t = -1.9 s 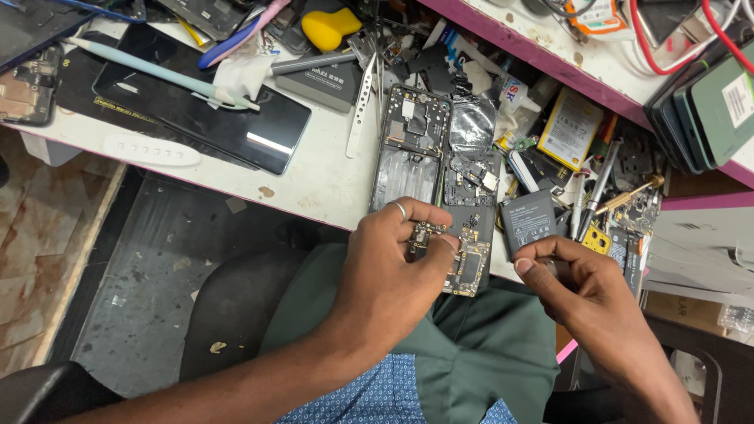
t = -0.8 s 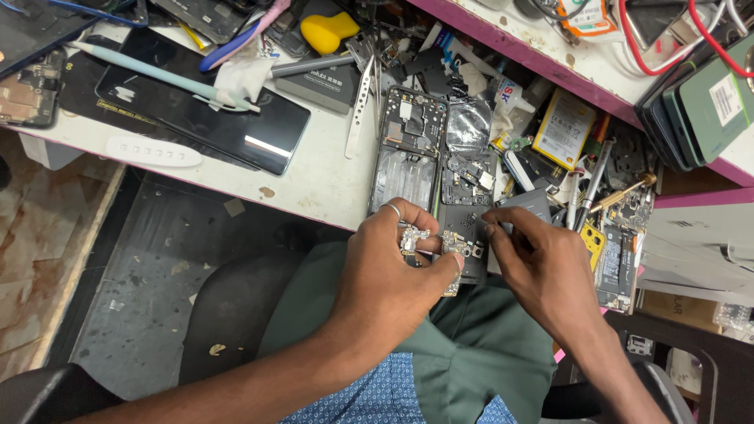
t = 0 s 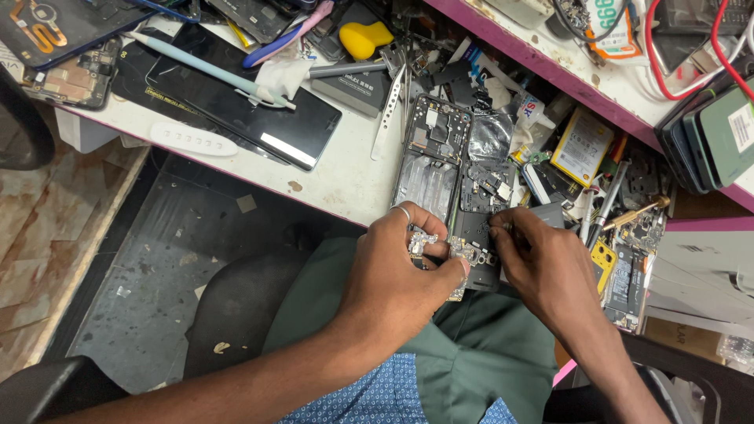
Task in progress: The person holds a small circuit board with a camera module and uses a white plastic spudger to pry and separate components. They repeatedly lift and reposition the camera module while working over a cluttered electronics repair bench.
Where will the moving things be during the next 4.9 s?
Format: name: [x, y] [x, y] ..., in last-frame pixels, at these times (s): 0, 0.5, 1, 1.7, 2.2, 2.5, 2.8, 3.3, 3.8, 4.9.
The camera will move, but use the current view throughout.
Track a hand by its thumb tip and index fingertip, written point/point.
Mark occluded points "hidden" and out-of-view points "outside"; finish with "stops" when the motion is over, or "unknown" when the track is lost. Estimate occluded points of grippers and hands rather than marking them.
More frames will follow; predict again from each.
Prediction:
small phone circuit board: [442, 259] [443, 260] [457, 271] [468, 291] [468, 294] [469, 294] [471, 294] [475, 282] [472, 281] [466, 278]
tiny black camera module: [491, 221] [495, 222] [496, 253] [483, 261] [480, 262] [482, 263] [482, 262] [487, 258] stops
left hand: [462, 266]/[442, 246] [461, 265]/[440, 247] [474, 273]/[457, 247] [481, 280]/[461, 265] [481, 284]/[462, 265] [483, 286]/[463, 267] [481, 289]/[464, 268] [488, 293]/[472, 269] [479, 282]/[476, 271] [476, 280]/[480, 264]
right hand: [495, 232]/[498, 222] [505, 228]/[504, 222] [510, 259]/[496, 264] [493, 268]/[488, 259] [493, 269]/[488, 258] [494, 271]/[490, 260] [493, 271]/[490, 263] [498, 270]/[500, 253] [498, 271]/[492, 260] [498, 276]/[490, 271]

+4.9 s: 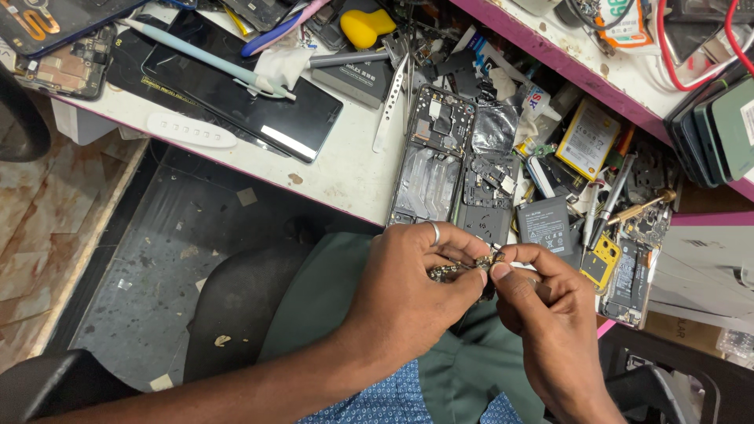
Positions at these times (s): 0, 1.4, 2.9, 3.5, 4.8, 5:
small phone circuit board: [469, 272] [520, 267] [488, 214] [489, 215] [532, 264] [530, 263]
small silver single-lens camera: hidden hidden [501, 254] [500, 256] [528, 267] [525, 264]
left hand: [479, 274]/[483, 258] [508, 270]/[501, 263] [474, 220]/[470, 218] [479, 221]/[475, 222] [524, 276]/[519, 265] [525, 279]/[521, 265]
right hand: [501, 270]/[493, 265] [552, 271]/[547, 269] [507, 266]/[518, 253] [501, 272]/[513, 250] [528, 290]/[542, 258] [528, 293]/[541, 262]

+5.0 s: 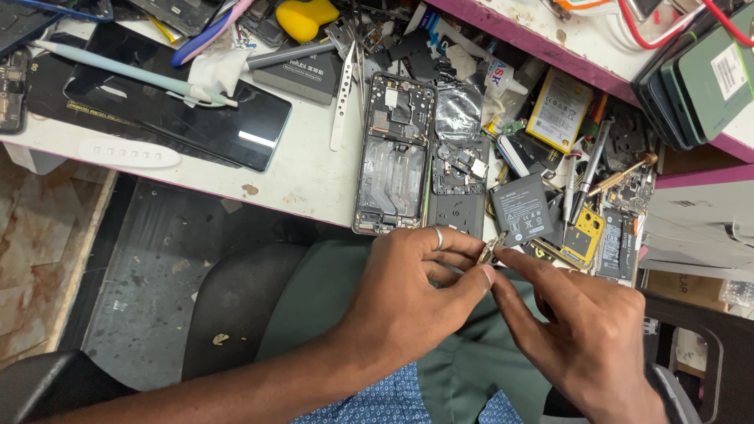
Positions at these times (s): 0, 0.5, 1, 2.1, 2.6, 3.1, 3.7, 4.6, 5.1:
small phone circuit board: [495, 252] [500, 255] [505, 255] [516, 264] [514, 265] [508, 274] [521, 277] [525, 314] [479, 336]
small silver single-lens camera: [491, 253] [492, 259] [497, 258] [503, 255] [498, 252] [491, 258] [507, 261] [511, 295] [473, 318]
left hand: [489, 270]/[486, 255] [484, 268]/[487, 255] [487, 267]/[492, 259] [492, 261]/[492, 258] [484, 253]/[486, 245] [477, 264]/[478, 250] [495, 263]/[494, 251] [510, 286]/[515, 285] [466, 312]/[472, 310]
right hand: [497, 282]/[507, 250] [499, 287]/[509, 253] [503, 281]/[514, 252] [528, 283]/[536, 252] [533, 277]/[571, 302] [530, 286]/[557, 305] [545, 289]/[552, 293] [558, 285]/[551, 303] [477, 266]/[490, 236]

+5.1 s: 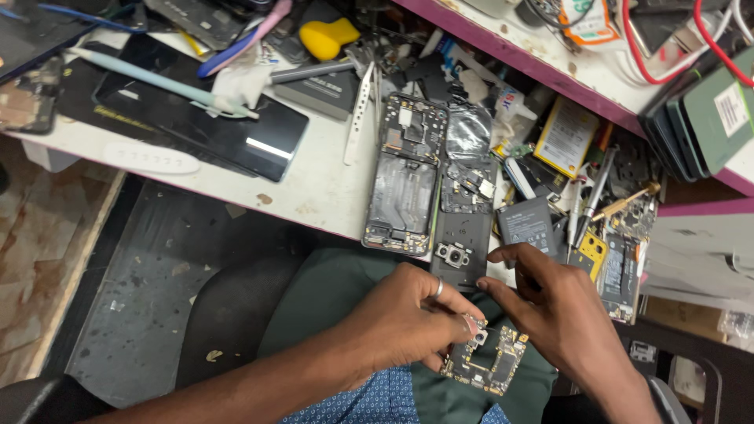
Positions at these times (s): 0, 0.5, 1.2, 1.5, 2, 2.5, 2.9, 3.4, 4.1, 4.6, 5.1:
small phone circuit board: [485, 356] [453, 341] [444, 329] [444, 329] [447, 314] [425, 312] [430, 330] [445, 323] [462, 288] [473, 277] [487, 276]
multi-lens camera module: [452, 254] [451, 251] [459, 246] [459, 246] [518, 232] [520, 235] [489, 267] [488, 288] [544, 290] [561, 303] [543, 302]
small silver single-lens camera: [479, 337] [450, 320] [441, 309] [440, 309] [442, 295] [414, 279] hidden hidden hidden hidden [482, 256]
left hand: [473, 331]/[479, 329] [444, 313]/[450, 311] [434, 304]/[443, 300] [432, 303]/[439, 300] [435, 290]/[442, 286] [414, 257]/[427, 276] [457, 278]/[453, 292] [470, 285]/[469, 285] [482, 237]/[466, 243] [483, 227]/[478, 238] [480, 232]/[485, 238]
right hand: [484, 286]/[498, 256] [453, 272]/[461, 234] [478, 262]/[493, 226] [451, 269]/[479, 229] [525, 243]/[498, 223] [542, 238]/[511, 234] [505, 276]/[472, 257] [499, 311]/[484, 275] [561, 305]/[536, 282] [578, 320]/[555, 293] [538, 330]/[545, 282]

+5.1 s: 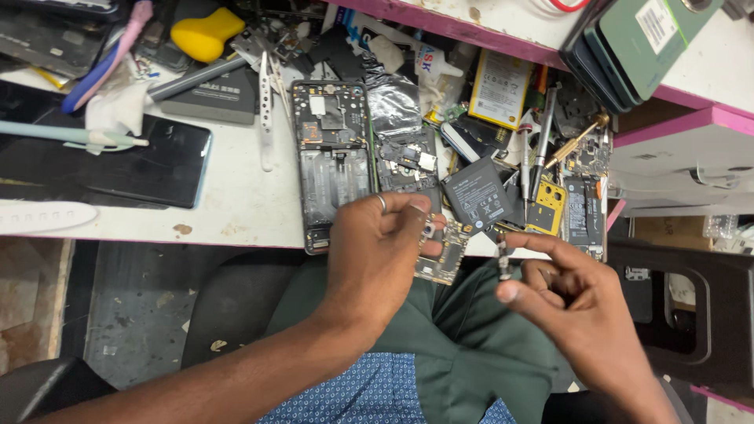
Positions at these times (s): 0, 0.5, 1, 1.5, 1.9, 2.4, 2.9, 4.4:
small phone circuit board: [438, 250] [435, 272] [422, 272] [425, 266] [431, 280] [431, 269] [438, 273] [451, 275]
multi-lens camera module: [504, 261] [448, 272] [439, 270] [443, 275] [443, 289] [456, 267] [453, 264] [457, 272]
small silver single-lens camera: [429, 230] [431, 255] [419, 254] [415, 249] [423, 261] [423, 253] [427, 256] [439, 257]
left hand: [420, 206]/[431, 209] [422, 230]/[436, 236] [407, 229]/[422, 236] [399, 223]/[417, 228] [412, 236]/[425, 239] [408, 233]/[422, 232] [412, 238]/[428, 238] [434, 271]/[441, 243]
right hand: [501, 292]/[504, 240] [445, 304]/[451, 239] [440, 302]/[447, 244] [433, 296]/[479, 250] [461, 319]/[444, 262] [458, 292]/[466, 250] [446, 291]/[472, 252] [479, 274]/[474, 273]

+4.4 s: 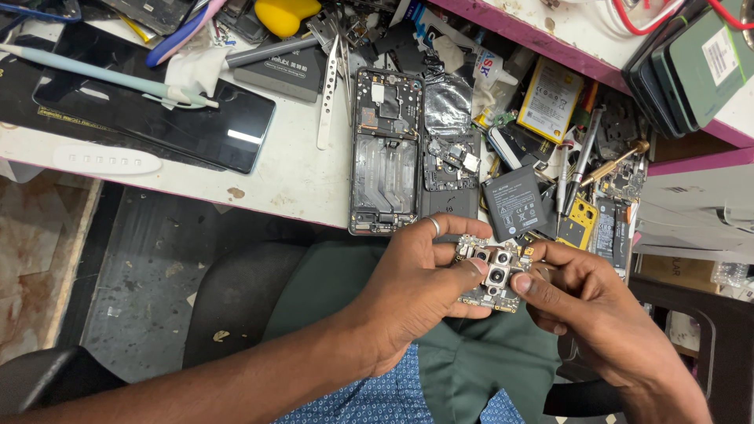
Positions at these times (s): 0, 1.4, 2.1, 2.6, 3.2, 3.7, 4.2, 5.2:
small phone circuit board: [492, 274] [497, 278] [497, 281] [496, 279] [498, 274] [503, 272] [503, 270] [507, 265]
small silver single-lens camera: [482, 256] [487, 260] [488, 263] [487, 260] [486, 255] [494, 255] [493, 251] [499, 250]
left hand: [485, 265]/[489, 241] [485, 281]/[497, 242] [487, 293]/[497, 247] [487, 289]/[496, 243] [486, 282]/[495, 238] [488, 286]/[502, 236] [489, 280]/[503, 235] [487, 280]/[509, 226]
right hand: [518, 278]/[510, 278] [520, 280]/[506, 273] [524, 278]/[506, 273] [527, 279]/[506, 269] [530, 281]/[513, 268] [523, 283]/[512, 263] [524, 282]/[517, 273] [529, 280]/[524, 263]

